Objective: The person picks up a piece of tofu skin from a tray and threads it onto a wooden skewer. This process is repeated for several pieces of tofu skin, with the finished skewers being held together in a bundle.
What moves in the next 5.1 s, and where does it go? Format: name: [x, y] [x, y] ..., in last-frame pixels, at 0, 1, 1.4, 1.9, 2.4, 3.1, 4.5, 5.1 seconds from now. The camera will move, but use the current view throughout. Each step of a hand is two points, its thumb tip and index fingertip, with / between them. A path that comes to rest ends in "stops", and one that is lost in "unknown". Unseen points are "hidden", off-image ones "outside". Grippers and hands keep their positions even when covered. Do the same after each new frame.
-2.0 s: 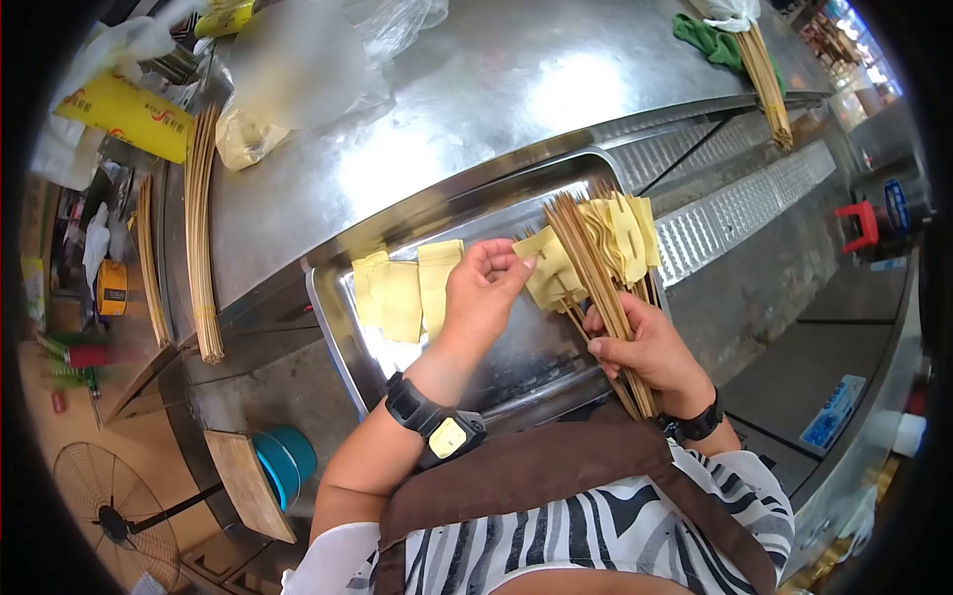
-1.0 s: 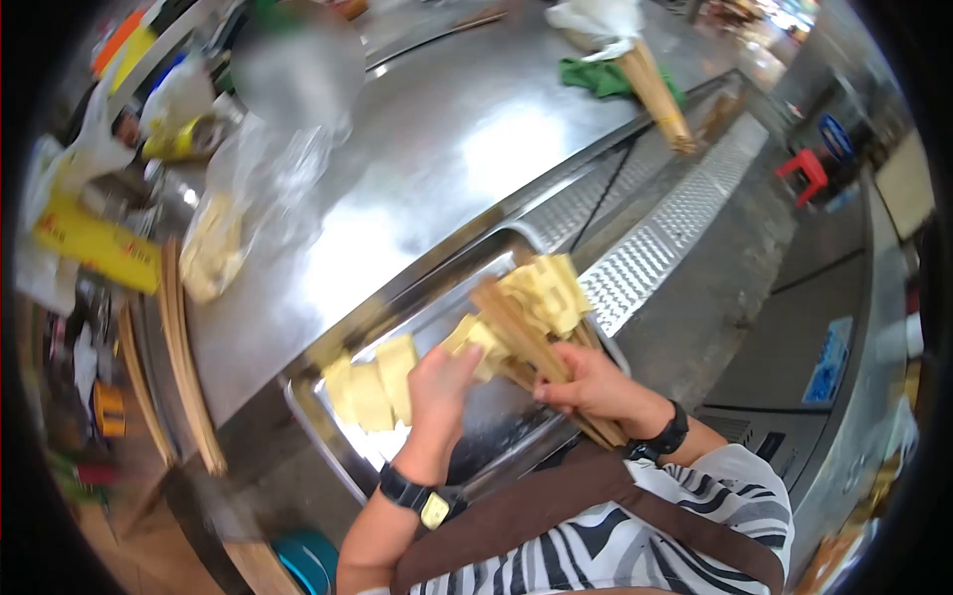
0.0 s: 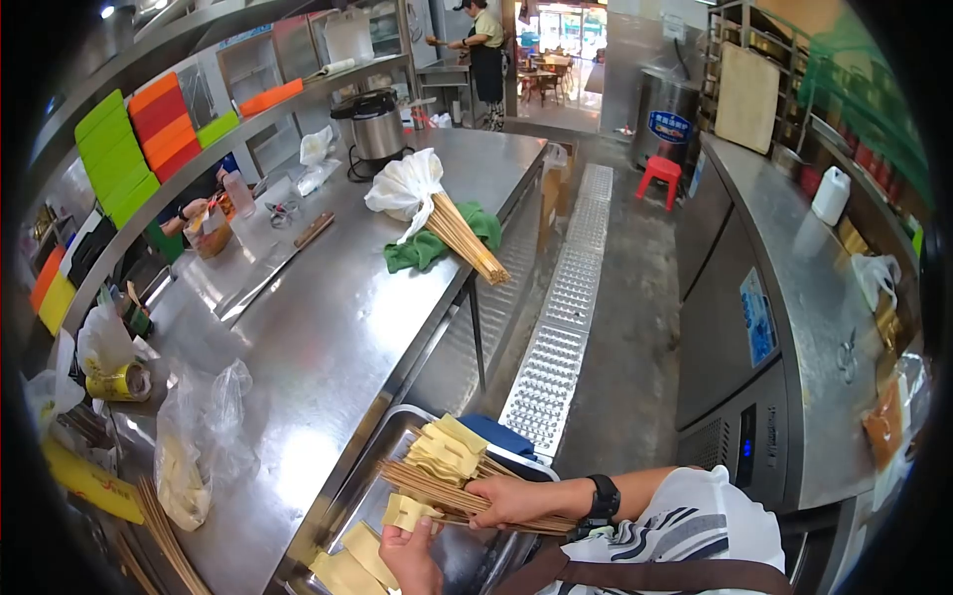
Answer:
bundle of wooden skewers: [468, 498] [465, 509] [448, 508] stops
squarish yellow tofu skin piece: [345, 576] [345, 576] [345, 576] [338, 562] [350, 559] [413, 566] stops
yellow tofu skin strip: hidden hidden hidden hidden hidden [333, 564] [364, 546] [367, 550]
left hand: [428, 518]/[412, 503] [398, 529]/[367, 511] [376, 589]/[361, 570] [380, 588]/[376, 575] [344, 564]/[336, 554] [370, 576]/[363, 560] [382, 566]/[375, 562] [344, 550]/[347, 551]
right hand: [471, 526]/[470, 515] [474, 523]/[460, 520] [463, 525]/[447, 518] stops

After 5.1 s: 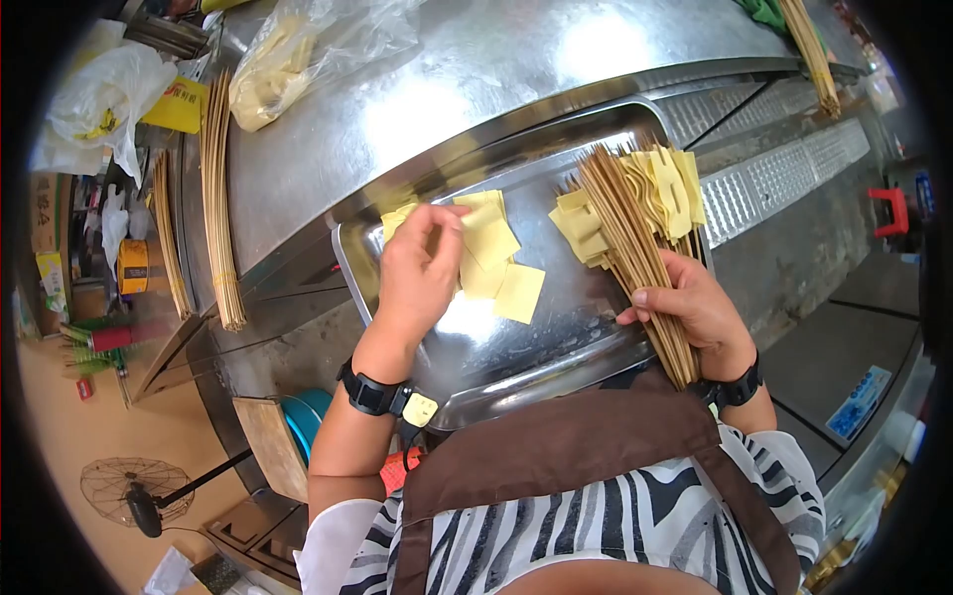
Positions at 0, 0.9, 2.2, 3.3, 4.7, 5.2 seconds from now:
yellow tofu skin strip: [485, 238] [484, 232] [489, 233] [471, 234] [538, 179] [535, 174]
left hand: [456, 221]/[458, 224] [454, 210]/[453, 214] [468, 232]/[459, 214] [466, 230]/[465, 219] [540, 181]/[530, 163] [536, 178]/[524, 156]
right hand: [637, 294]/[626, 273] [635, 293]/[623, 270] [638, 293]/[625, 269] [637, 295]/[626, 272] [633, 307]/[624, 285] [626, 308]/[634, 292]

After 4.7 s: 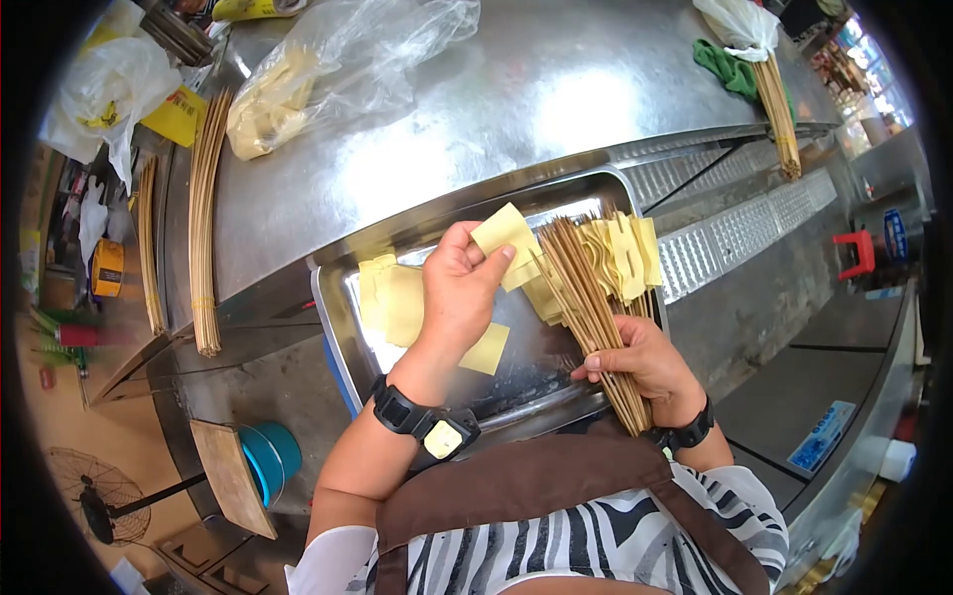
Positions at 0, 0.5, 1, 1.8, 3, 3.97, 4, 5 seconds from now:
yellow tofu skin strip: [508, 244] [503, 239] [505, 243] [527, 268] [528, 262] [554, 280] [554, 280] [560, 291]
left hand: [510, 246]/[502, 228] [507, 243]/[497, 222] [509, 249]/[499, 226] [513, 256]/[515, 245] [511, 258]/[508, 243] [539, 294]/[519, 257] [540, 295]/[520, 258] [563, 285]/[552, 269]

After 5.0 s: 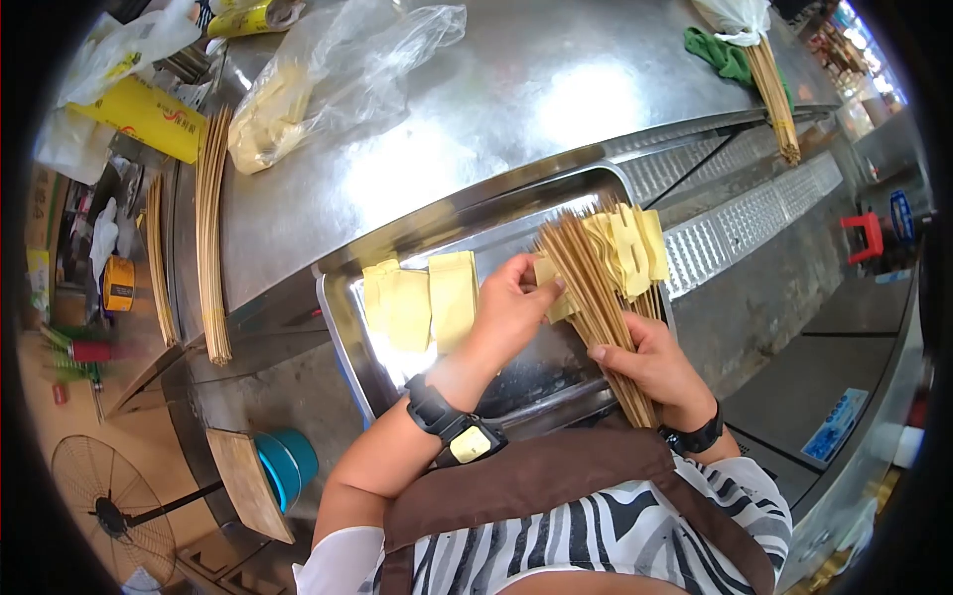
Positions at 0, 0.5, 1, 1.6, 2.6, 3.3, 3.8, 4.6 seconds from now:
squarish yellow tofu skin piece: [496, 349] [496, 349] [496, 349] [487, 246] [506, 248] [519, 264] [522, 269] [533, 271]
left hand: [563, 282]/[553, 267] [444, 341]/[452, 316] [481, 343]/[488, 326] [473, 237]/[476, 224] [499, 254]/[494, 232] [516, 275]/[509, 246] [506, 265]/[503, 244] [508, 268]/[505, 248]

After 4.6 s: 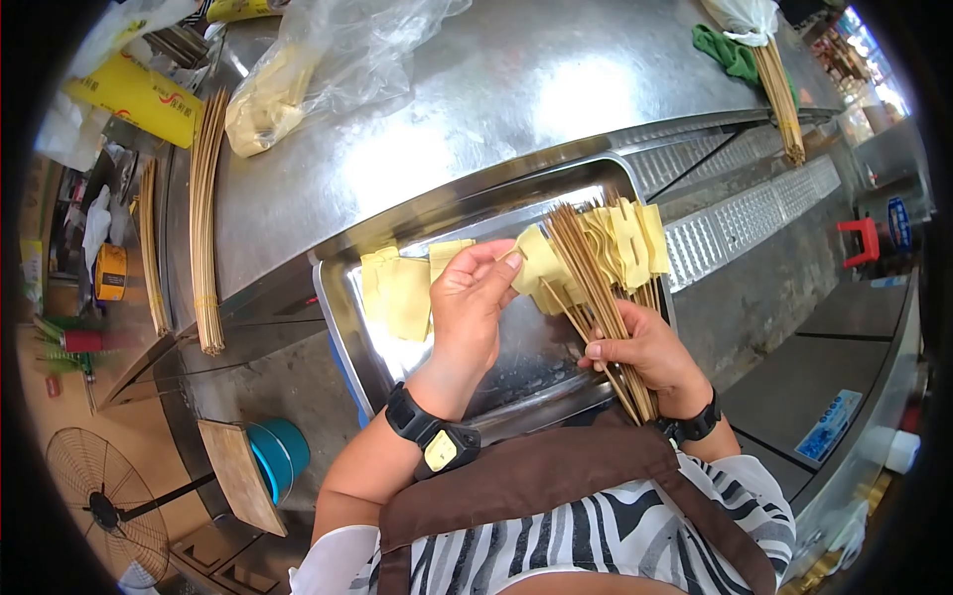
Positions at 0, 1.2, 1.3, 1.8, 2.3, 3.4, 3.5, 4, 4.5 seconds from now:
squarish yellow tofu skin piece: [538, 260] [549, 281] [551, 284] [557, 283] [556, 280] [547, 287] stops
yellow tofu skin strip: [405, 297] [405, 297] [405, 297] [405, 297] [405, 297] [408, 280] [410, 279] [446, 280] [522, 269]
left hand: [513, 257]/[509, 236] [540, 281]/[545, 275] [547, 277]/[549, 268] [564, 280]/[563, 269] [559, 273]/[561, 263] [429, 340]/[432, 334] [434, 344]/[435, 340] [404, 258]/[418, 259] [522, 258]/[527, 245]

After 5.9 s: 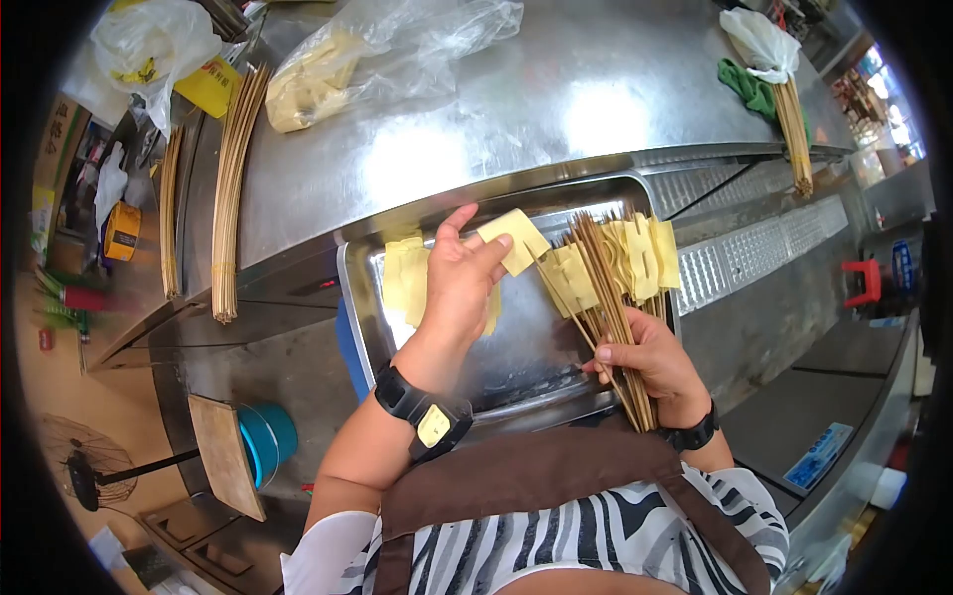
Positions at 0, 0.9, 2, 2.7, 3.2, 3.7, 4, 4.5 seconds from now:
yellow tofu skin strip: [514, 241] [529, 250] [539, 254] [546, 270] [562, 284] [578, 277] stops
left hand: [504, 236]/[487, 212] [526, 258]/[521, 222] [520, 244]/[515, 224] [548, 279]/[533, 250] [560, 280]/[562, 266] [576, 272]/[574, 263] [564, 268]/[552, 254] [484, 300]/[491, 280]
right hand: [600, 351]/[593, 328] [599, 348]/[592, 326] [600, 345]/[594, 324] [602, 342]/[595, 324] [601, 349]/[598, 330] [622, 342]/[606, 328] [615, 341]/[601, 323] [607, 346]/[607, 334]

